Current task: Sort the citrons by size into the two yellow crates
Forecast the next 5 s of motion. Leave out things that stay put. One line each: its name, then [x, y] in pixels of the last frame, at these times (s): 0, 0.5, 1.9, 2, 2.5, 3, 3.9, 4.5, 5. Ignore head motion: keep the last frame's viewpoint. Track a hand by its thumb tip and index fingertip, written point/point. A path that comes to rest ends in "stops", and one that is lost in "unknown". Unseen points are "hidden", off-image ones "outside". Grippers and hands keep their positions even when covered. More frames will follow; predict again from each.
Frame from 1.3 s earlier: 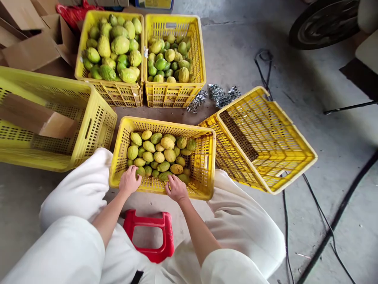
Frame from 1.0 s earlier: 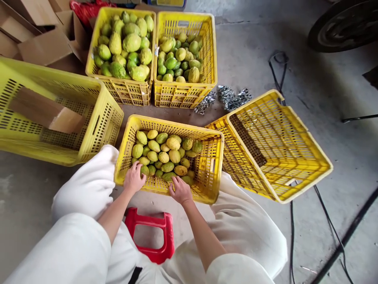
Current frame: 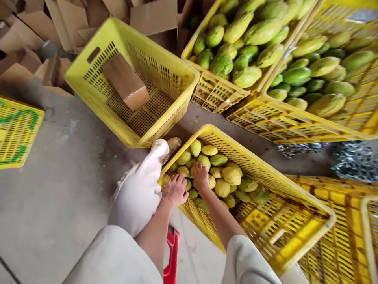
large yellow-green citron: [184, 158] [184, 158] [181, 162] [180, 162] [178, 164] [218, 168] outside outside outside
greenish oval citron: hidden hidden [187, 157] [186, 156] [185, 156] [229, 157] outside outside outside
left hand: [184, 190]/[188, 183] [185, 191]/[187, 185] [184, 190]/[186, 185] [184, 190]/[186, 185] [183, 189]/[185, 184] [182, 187]/[185, 181] outside/[249, 204] [280, 230]/[248, 194] [295, 248]/[256, 185]
right hand: [190, 170]/[189, 166] [182, 165]/[191, 158] [174, 169]/[180, 158] [173, 169]/[180, 158] [171, 167]/[178, 159] [204, 168]/[218, 158] outside outside/[365, 283] outside

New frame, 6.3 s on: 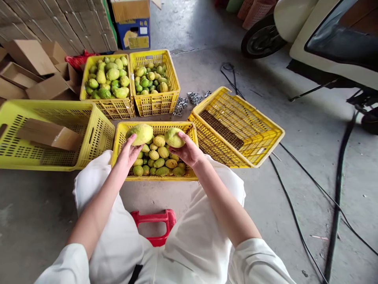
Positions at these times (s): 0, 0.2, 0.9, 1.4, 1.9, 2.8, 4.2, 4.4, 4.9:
large yellow-green citron: [140, 134] [141, 135] [150, 142] [152, 143] [153, 142] [153, 148] stops
left hand: [134, 134]/[133, 131] [135, 134]/[133, 128] [142, 138]/[142, 137] [144, 137]/[147, 139] [147, 141]/[146, 140] [152, 146]/[150, 145] [150, 144]/[152, 140] stops
right hand: [175, 131]/[174, 133] [177, 132]/[177, 132] [174, 134]/[172, 134] [177, 132]/[179, 135] [174, 134]/[181, 137] [167, 142]/[172, 134] [174, 135]/[173, 137] [176, 135]/[176, 136] [171, 135]/[170, 137]

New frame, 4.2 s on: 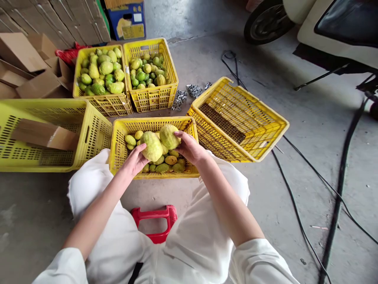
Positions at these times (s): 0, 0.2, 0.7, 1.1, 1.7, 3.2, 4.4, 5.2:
large yellow-green citron: [152, 146] [150, 146] [150, 145] [145, 139] stops
greenish oval citron: [170, 136] [169, 137] [168, 137] [175, 132] [177, 131] [170, 133] [168, 138] [173, 134]
left hand: [146, 143]/[149, 138] [145, 141]/[147, 137] [147, 143]/[146, 138] [140, 138]/[139, 137] [135, 135]/[132, 131] [136, 134]/[135, 135] [132, 135]/[138, 134] [136, 135]/[136, 135]
right hand: [171, 132]/[171, 134] [173, 132]/[174, 133] [168, 132]/[168, 134] [176, 127]/[176, 129] [175, 129]/[180, 123] [177, 127]/[174, 128] [173, 129]/[173, 131] [174, 129]/[173, 128]

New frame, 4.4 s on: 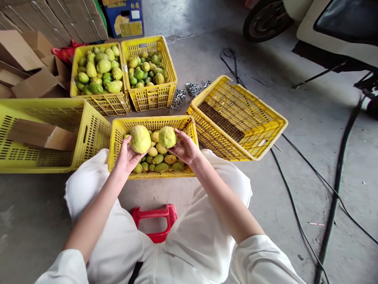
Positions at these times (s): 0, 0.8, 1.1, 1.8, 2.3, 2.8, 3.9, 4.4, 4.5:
large yellow-green citron: [140, 139] [142, 139] [140, 140] [137, 139] [142, 144] [146, 146] [141, 149] [143, 146] [144, 147]
greenish oval citron: [167, 137] [173, 133] [171, 132] [173, 132] [173, 131] [173, 133] [172, 136] [169, 136] [169, 136]
left hand: [131, 135]/[136, 133] [135, 135]/[134, 135] [134, 134]/[132, 133] [129, 133]/[131, 133] [136, 136]/[136, 137] [143, 140]/[139, 138] stops
right hand: [172, 129]/[172, 131] [173, 129]/[172, 128] [171, 129]/[173, 129] [175, 126]/[176, 128] [175, 126]/[174, 129] [170, 128]/[174, 128] [169, 134]/[175, 131] [166, 135]/[170, 131] [165, 135]/[169, 130]

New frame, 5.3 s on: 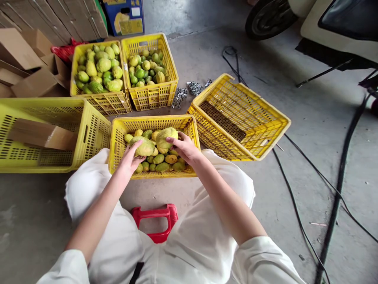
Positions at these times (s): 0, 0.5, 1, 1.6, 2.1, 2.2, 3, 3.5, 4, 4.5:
large yellow-green citron: [142, 146] [144, 145] [146, 144] [147, 143] [147, 139] [145, 138] [148, 143] [148, 144] [149, 147] [150, 143]
greenish oval citron: [167, 140] [172, 133] [175, 131] [176, 131] [175, 130] [174, 130] [166, 134] [164, 135] [165, 134] [171, 135]
left hand: [141, 141]/[137, 138] [141, 141]/[138, 134] [140, 140]/[141, 140] [144, 143]/[144, 138] [142, 141]/[140, 134] [139, 140]/[138, 135] [138, 139]/[139, 138] [146, 141]/[145, 138] stops
right hand: [164, 140]/[169, 133] [171, 131]/[175, 130] [175, 126]/[176, 128] [174, 127]/[177, 128] [174, 130]/[180, 125] [173, 132]/[180, 125] [167, 135]/[168, 129] [168, 132]/[170, 134] [172, 128]/[172, 131] [177, 121]/[173, 129]

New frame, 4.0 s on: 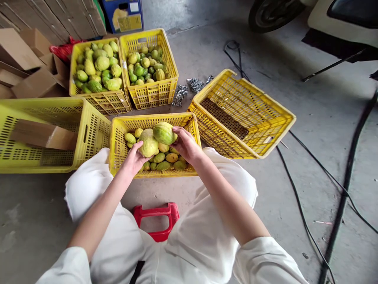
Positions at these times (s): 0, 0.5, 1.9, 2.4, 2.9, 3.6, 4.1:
large yellow-green citron: [148, 146] [150, 142] [145, 141] [142, 141] [144, 139] [135, 141] [130, 142]
greenish oval citron: [165, 133] [171, 134] [165, 141] [166, 139] [171, 133] [164, 148] hidden
left hand: [143, 140]/[143, 138] [145, 141]/[145, 136] [140, 139]/[139, 136] [143, 141]/[142, 134] [142, 140]/[138, 132] [128, 139]/[130, 140] [126, 140]/[128, 142]
right hand: [171, 127]/[171, 130] [176, 119]/[173, 128] [163, 137]/[168, 135] [163, 135]/[168, 132] [169, 129]/[170, 130] [159, 138]/[164, 143] unknown

